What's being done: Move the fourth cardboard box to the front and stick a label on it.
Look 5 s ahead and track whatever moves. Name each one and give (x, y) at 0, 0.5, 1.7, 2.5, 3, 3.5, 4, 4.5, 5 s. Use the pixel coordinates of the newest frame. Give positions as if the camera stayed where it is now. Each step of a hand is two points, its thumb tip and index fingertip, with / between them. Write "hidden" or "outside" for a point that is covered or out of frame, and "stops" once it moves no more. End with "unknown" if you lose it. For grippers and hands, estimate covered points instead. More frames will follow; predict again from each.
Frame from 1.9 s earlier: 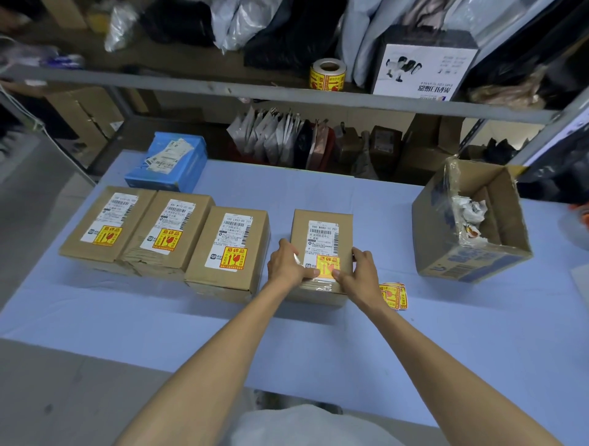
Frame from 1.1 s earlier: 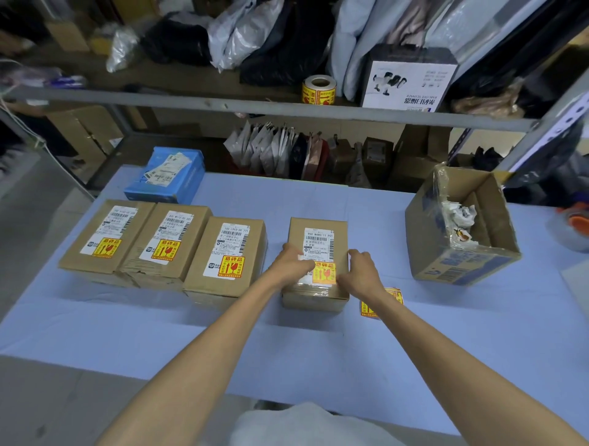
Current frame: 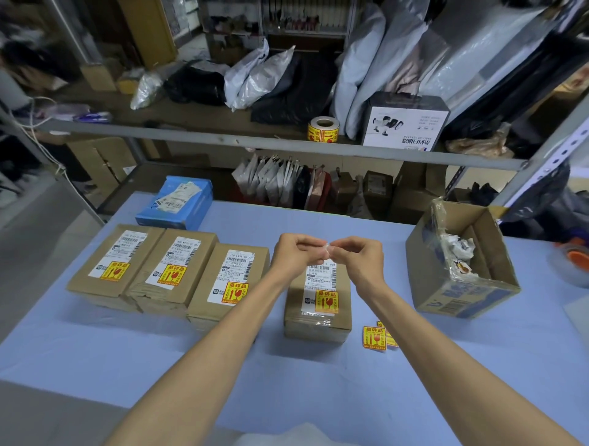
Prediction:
small white sticker backing paper: (327, 246) (324, 243) (334, 245) (401, 241) (488, 229) hidden hidden hidden hidden
left hand: (329, 252)/(327, 244) (328, 243)/(320, 240) (335, 247)/(335, 247) (404, 243)/(400, 244) (457, 230)/(454, 224) (455, 221)/(444, 214) (371, 225)/(361, 218) (251, 231)/(242, 226) (176, 205)/(169, 198)
right hand: (328, 247)/(330, 246) (325, 248)/(324, 245) (333, 244)/(335, 243) (404, 244)/(403, 243) (490, 232)/(493, 228) (472, 221)/(479, 214) (381, 221)/(385, 203) (248, 221)/(257, 202) (182, 205)/(195, 194)

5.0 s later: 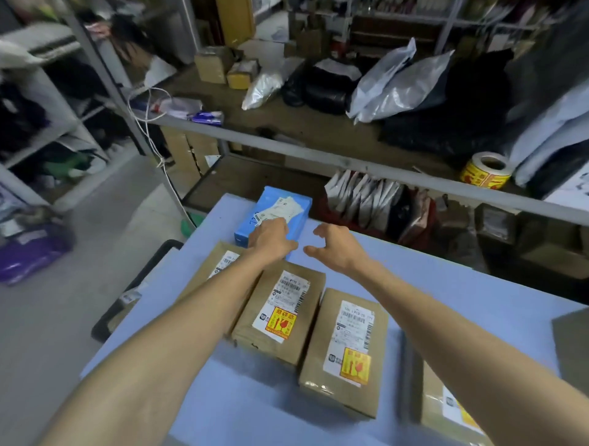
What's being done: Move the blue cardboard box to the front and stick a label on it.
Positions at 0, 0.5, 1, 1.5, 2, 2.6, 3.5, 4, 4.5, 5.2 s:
blue cardboard box: (275, 213) (278, 221) (279, 220) (285, 212) (353, 285) outside outside outside outside outside
brown cardboard box with shipping label: (451, 405) (451, 405) (451, 405) (451, 405) (451, 405) (451, 405) (470, 369) (467, 330) stops
left hand: (295, 241)/(285, 230) (263, 225)/(255, 212) (263, 225)/(252, 217) (273, 215)/(264, 212) (341, 314)/(313, 288) outside/(394, 431) outside outside/(421, 406) outside/(415, 395) outside/(411, 397)
right hand: (305, 246)/(316, 230) (283, 233)/(298, 225) (280, 237)/(297, 224) (295, 227)/(315, 210) (371, 326)/(392, 286) outside outside outside/(507, 436) outside/(503, 429) outside/(499, 431)

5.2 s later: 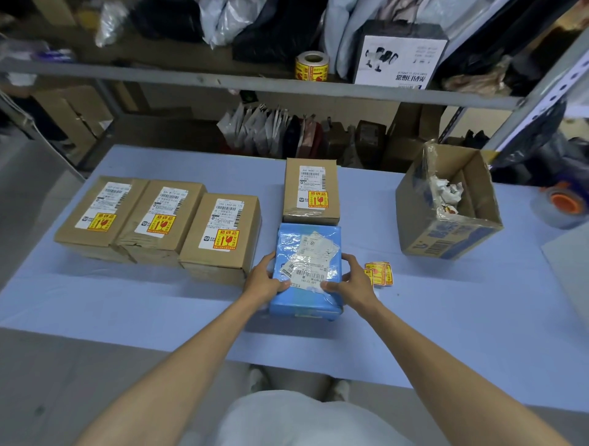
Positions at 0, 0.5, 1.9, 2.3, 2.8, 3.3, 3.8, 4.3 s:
yellow fragile sticker: (382, 273) (382, 273) (372, 268) (360, 250) (326, 234) (321, 235) stops
left hand: (292, 285)/(277, 254) (291, 284)/(276, 253) (305, 254)/(310, 239) (303, 255)/(310, 243) (315, 230)/(315, 230) (305, 233)/(308, 236) stops
right hand: (320, 283)/(337, 257) (321, 282)/(337, 255) (379, 277)/(380, 277) (364, 253)/(367, 258) (329, 233)/(331, 233) (323, 232)/(327, 231) (323, 225)/(325, 226) (326, 225)/(328, 226)

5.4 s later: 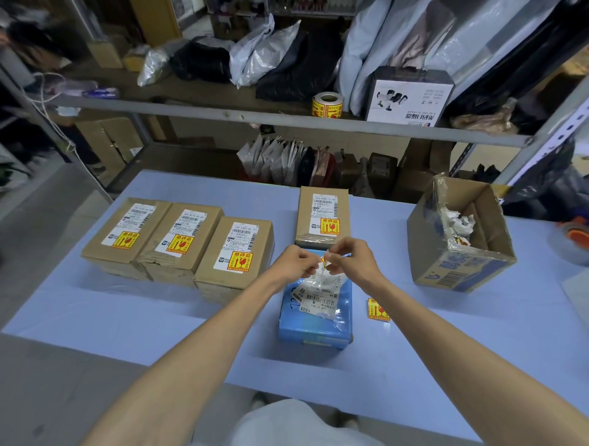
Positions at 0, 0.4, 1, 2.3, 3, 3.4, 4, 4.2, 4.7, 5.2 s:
left hand: (321, 258)/(320, 269) (319, 258)/(321, 270) (325, 250)/(320, 260) (307, 253)/(304, 254) (297, 243)/(305, 261) (324, 246)/(320, 256) (318, 246)/(316, 252) (317, 248)/(316, 253) (308, 250)/(308, 256) (318, 270)/(314, 273)
right hand: (328, 254)/(333, 254) (323, 256)/(320, 262) (326, 254)/(323, 259) (327, 255)/(328, 257) (333, 253)/(334, 253) (328, 257)/(329, 258) (336, 258)/(335, 263) (337, 253)/(335, 259) (334, 260)/(335, 266) (336, 270)/(337, 273)

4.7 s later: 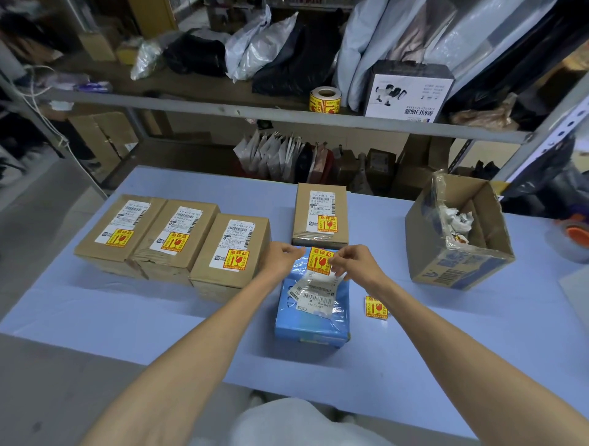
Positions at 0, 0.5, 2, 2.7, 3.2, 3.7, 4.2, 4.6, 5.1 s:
yellow fragile sticker: (320, 261) (321, 271) (327, 303) stops
left hand: (305, 247)/(305, 254) (315, 268)/(311, 271) (318, 302)/(307, 305) (322, 301)/(298, 293) (323, 294)/(284, 275) (327, 296)/(291, 281) (320, 302)/(295, 283) (325, 306)/(295, 282) (313, 301)/(301, 287)
right hand: (331, 258)/(332, 264) (333, 268)/(335, 271) (334, 301)/(341, 303) (333, 303)/(355, 293) (326, 292)/(348, 290) (330, 292)/(350, 295) (337, 300)/(348, 295) (332, 308)/(346, 294) (335, 313)/(346, 297)

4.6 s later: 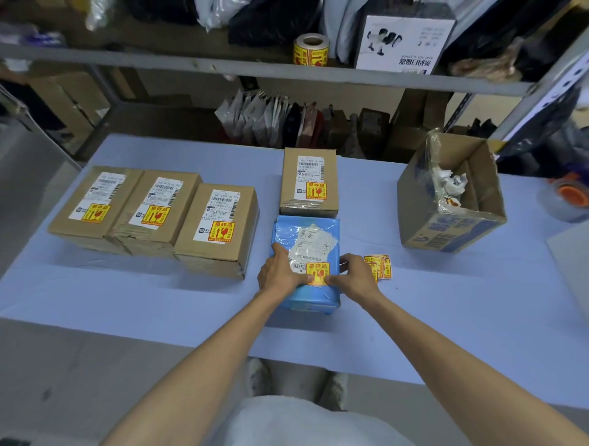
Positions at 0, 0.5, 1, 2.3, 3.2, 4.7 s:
small white sticker backing paper: hidden hidden (299, 214) (308, 194) (316, 187) (386, 180)
left hand: (314, 275)/(283, 252) (302, 271)/(289, 257) (300, 222)/(304, 217) (309, 191)/(306, 189) (314, 188)/(316, 184) (387, 178)/(385, 175)
right hand: (322, 277)/(336, 262) (324, 281)/(336, 265) (301, 225)/(301, 205) (311, 191)/(307, 190) (319, 185)/(319, 184) (388, 178)/(386, 184)

